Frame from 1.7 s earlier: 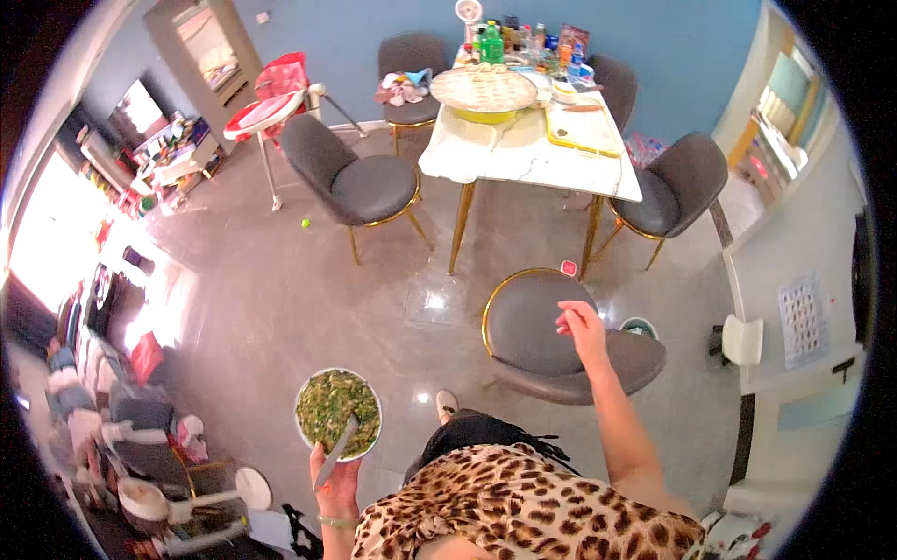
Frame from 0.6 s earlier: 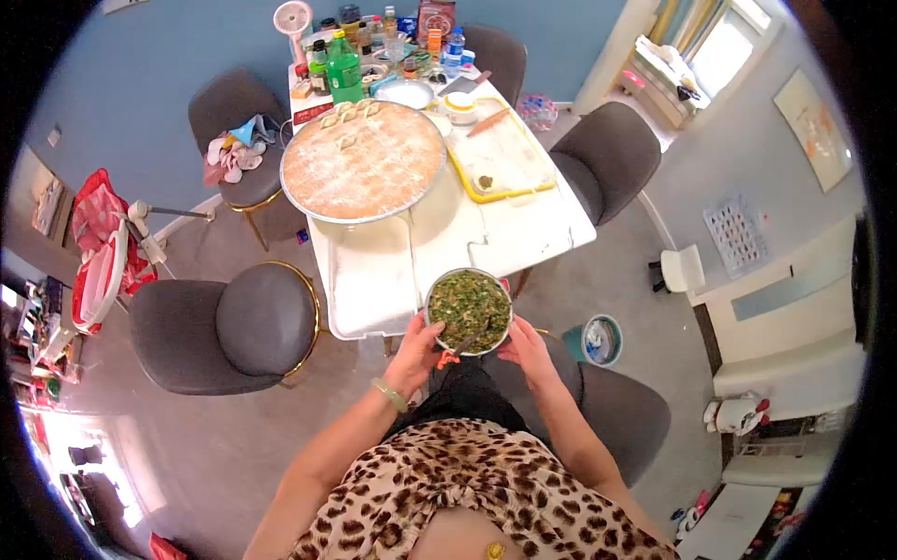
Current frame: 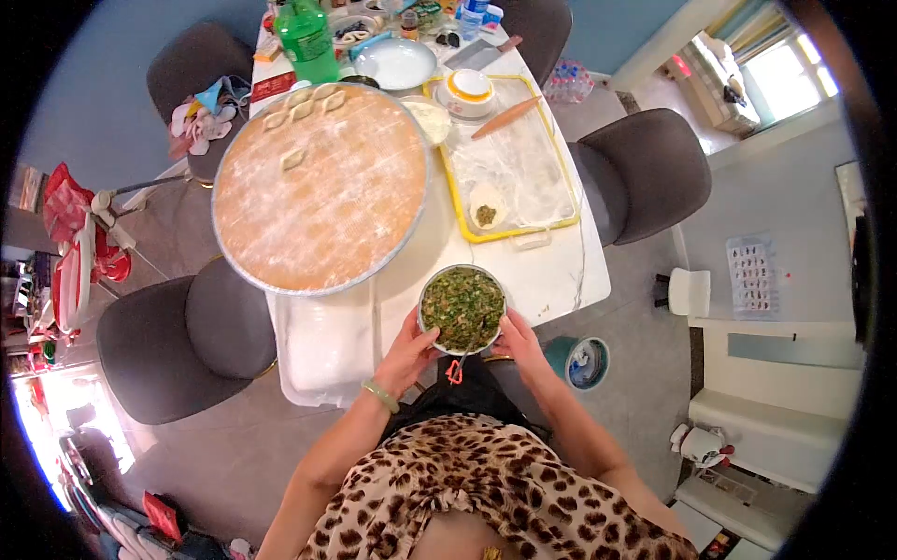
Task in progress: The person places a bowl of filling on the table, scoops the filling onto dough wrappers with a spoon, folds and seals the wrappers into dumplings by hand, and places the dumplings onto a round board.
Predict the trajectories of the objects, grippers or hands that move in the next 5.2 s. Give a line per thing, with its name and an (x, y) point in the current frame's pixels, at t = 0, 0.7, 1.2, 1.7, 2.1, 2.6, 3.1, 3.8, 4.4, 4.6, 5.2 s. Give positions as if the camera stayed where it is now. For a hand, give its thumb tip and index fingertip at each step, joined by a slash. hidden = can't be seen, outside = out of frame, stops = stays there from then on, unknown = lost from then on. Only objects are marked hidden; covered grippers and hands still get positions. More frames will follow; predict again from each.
bowl of green filling: (462, 309) (479, 281) stops
metal spoon with orange string: (464, 351) (494, 313) (486, 310) stops
dumpling wrapper with filling: (486, 211) (486, 211) (486, 211) (486, 211) (486, 211) (486, 211) (480, 205) (479, 202) (481, 204) (480, 207) (522, 260)
left hand: (427, 306)/(418, 279) (428, 272)/(430, 271) (379, 283)/(391, 302) (408, 337)/(404, 336) (455, 379)/(478, 367) (458, 371)/(471, 347) (434, 346)/(444, 331) (437, 345)/(446, 332) (520, 295)/(527, 285) (515, 247)/(520, 237) (492, 247)/(509, 229)
right hand: (490, 296)/(485, 286) (512, 252)/(501, 246) (507, 184)/(520, 199) (519, 196)/(513, 188) (484, 377)/(478, 369) (538, 246)/(534, 237) (471, 175)/(465, 170) (466, 175)/(465, 168) (479, 177)/(476, 173) (479, 179)/(474, 174) (525, 247)/(517, 239)

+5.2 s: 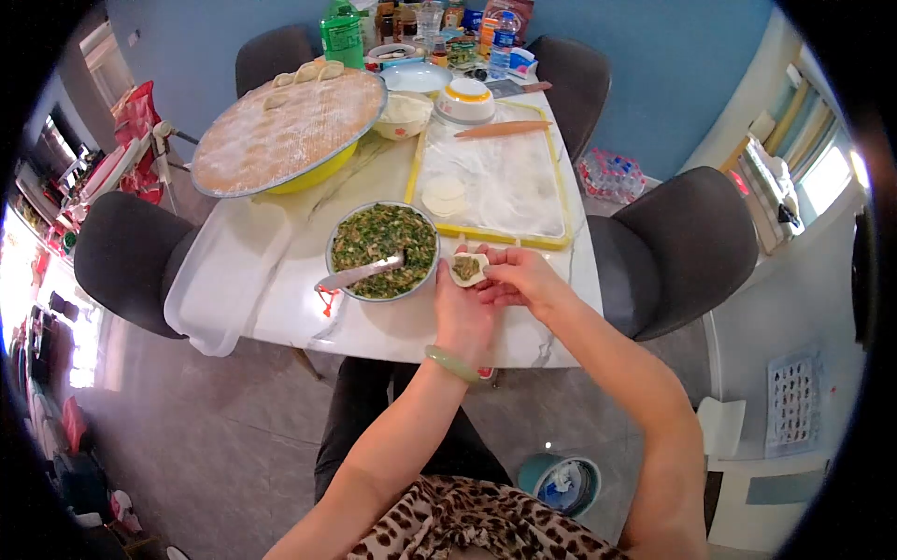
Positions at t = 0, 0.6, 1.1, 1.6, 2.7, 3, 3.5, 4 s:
metal spoon with orange string: (360, 272) (360, 272) (386, 224) (411, 278) (407, 298) (400, 346) (405, 342) (414, 342)
dumpling wrapper with filling: (467, 267) (446, 356) (361, 363) (375, 345) (379, 327) (375, 331) (368, 340) (365, 340)
left hand: (428, 238)/(460, 225) (392, 311)/(437, 301) (312, 325)/(356, 315) (327, 303)/(371, 297) (331, 287)/(375, 281) (326, 293)/(369, 284) (314, 302)/(358, 292) (312, 303)/(354, 293)
right hand: (472, 247)/(470, 244) (354, 279)/(359, 244) (376, 189)/(387, 188) (431, 276)/(419, 262) (444, 282)/(433, 279) (413, 389)/(396, 367) (433, 373)/(422, 353) (454, 342)/(433, 330)

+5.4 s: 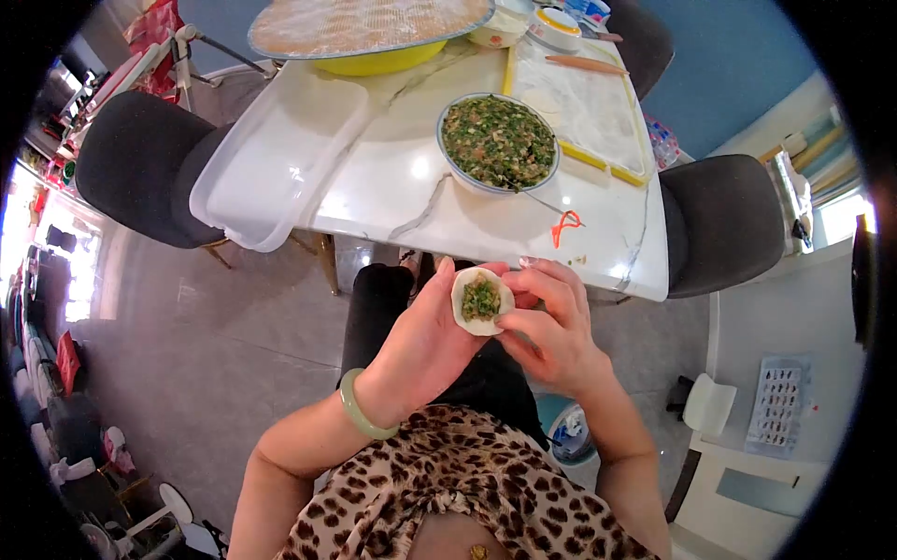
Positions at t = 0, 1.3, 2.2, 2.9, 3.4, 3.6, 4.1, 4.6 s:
dumpling wrapper with filling: (481, 301) (434, 338) (414, 315) (406, 295) (414, 298) (399, 306) (360, 326) (407, 332)
left hand: (432, 241)/(492, 244) (448, 344)/(465, 254) (424, 313)/(439, 297) (412, 295)/(428, 279) (398, 292)/(420, 280) (399, 288)/(418, 290) (335, 319)/(347, 275) (386, 327)/(379, 283)
right hand: (491, 307)/(498, 294) (443, 312)/(442, 298) (402, 309)/(377, 274) (387, 292)/(361, 257) (373, 291)/(352, 261) (376, 291)/(367, 274) (369, 336)/(348, 253) (405, 327)/(387, 265)

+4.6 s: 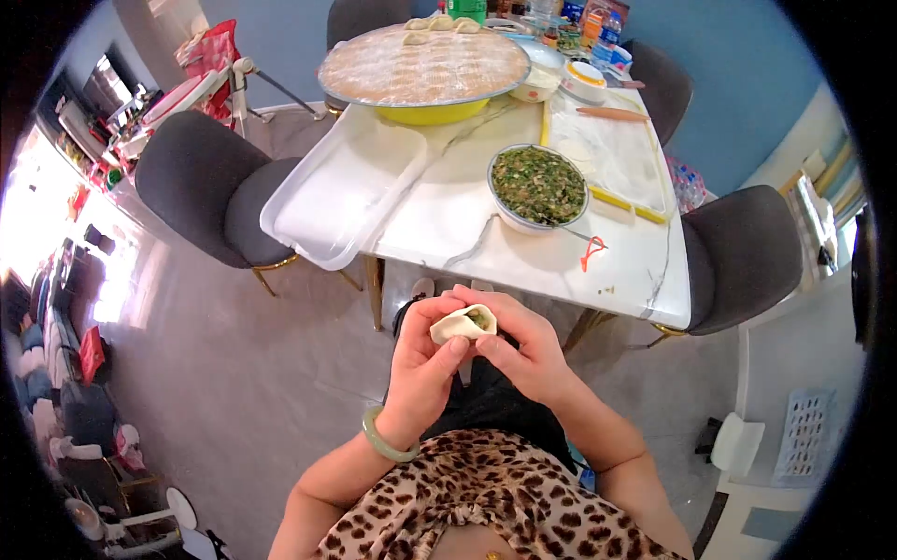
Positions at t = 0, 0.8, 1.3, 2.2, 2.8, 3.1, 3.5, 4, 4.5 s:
dumpling wrapper with filling: (464, 323) (480, 303) (472, 301) (477, 290) (491, 285) (490, 292) (475, 305) (480, 324) hidden
left hand: (449, 315)/(442, 284) (467, 296)/(462, 269) (466, 298)/(461, 265) (478, 275)/(479, 254) (461, 244)/(488, 248) (458, 253)/(475, 255) (445, 255)/(468, 257) (454, 274)/(477, 293) (470, 285)/(483, 281)
right hand: (462, 319)/(450, 270) (475, 291)/(460, 240) (465, 303)/(447, 246) (491, 248)/(452, 209) (492, 243)/(459, 214) (481, 254)/(448, 234) (463, 257)/(433, 251) (474, 281)/(447, 276) (464, 292)/(461, 264)

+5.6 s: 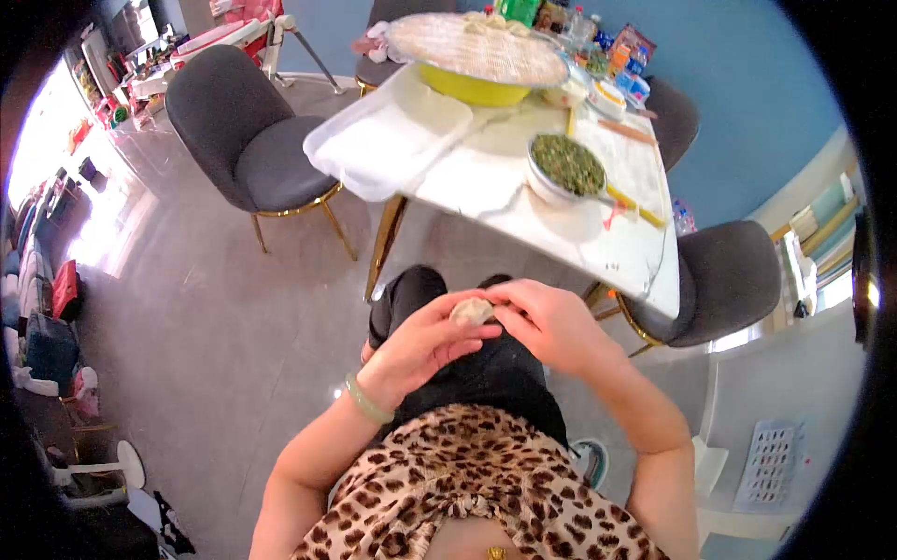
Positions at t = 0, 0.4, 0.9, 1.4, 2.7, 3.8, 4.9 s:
dumpling wrapper with filling: (471, 312) (388, 131) (354, 30) (345, 7) (345, 22) (447, 9) (434, 12)
folded dumpling: (475, 26) (475, 26) (475, 28) (474, 28) (473, 12) stops
left hand: (457, 294)/(474, 278) (380, 116)/(397, 103) (354, 7)/(360, 11) outside outside/(352, 6) outside outside/(436, 0)
right hand: (489, 292)/(484, 275) (525, 9)/(539, 14) (475, 11)/(474, 10) (474, 9)/(475, 10) (472, 3)/(474, 2) (519, 13)/(516, 11) (512, 1)/outside

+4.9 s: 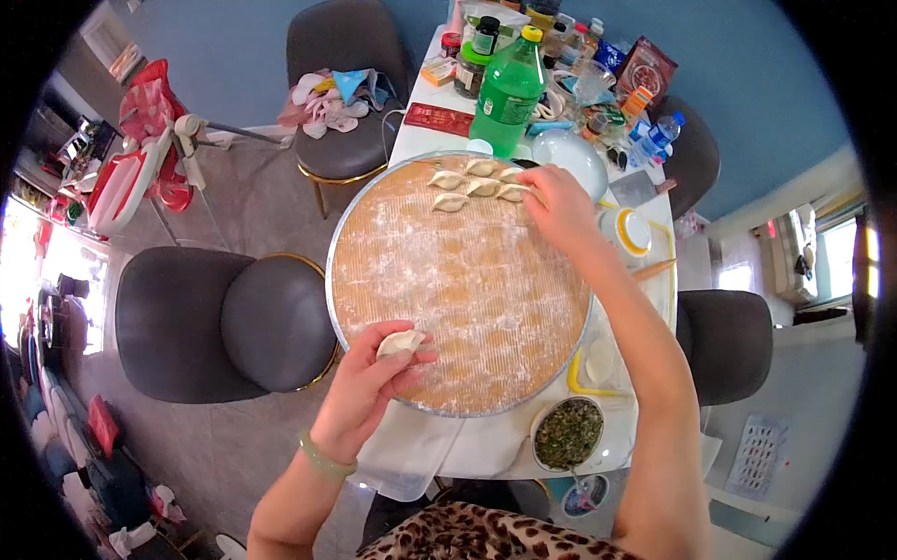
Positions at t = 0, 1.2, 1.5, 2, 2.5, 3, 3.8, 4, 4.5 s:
dumpling wrapper with filling: (401, 343) (491, 209) (482, 206) (475, 218) stops
left hand: (391, 327)/(396, 306) (430, 317)/(431, 287) (412, 333)/(413, 304) (416, 389)/(424, 354) (485, 460)/(497, 452) (494, 454)/(500, 445) (474, 457)/(481, 446) (472, 458)/(479, 448) (491, 449)/(499, 438)
right hand: (514, 169)/(514, 160) (492, 186)/(496, 180) (481, 183)/(485, 178) (621, 252)/(620, 239) (633, 388)/(630, 393) (594, 340)/(593, 331) (587, 330)/(589, 325) (590, 328)/(592, 325) (590, 338)/(593, 325)

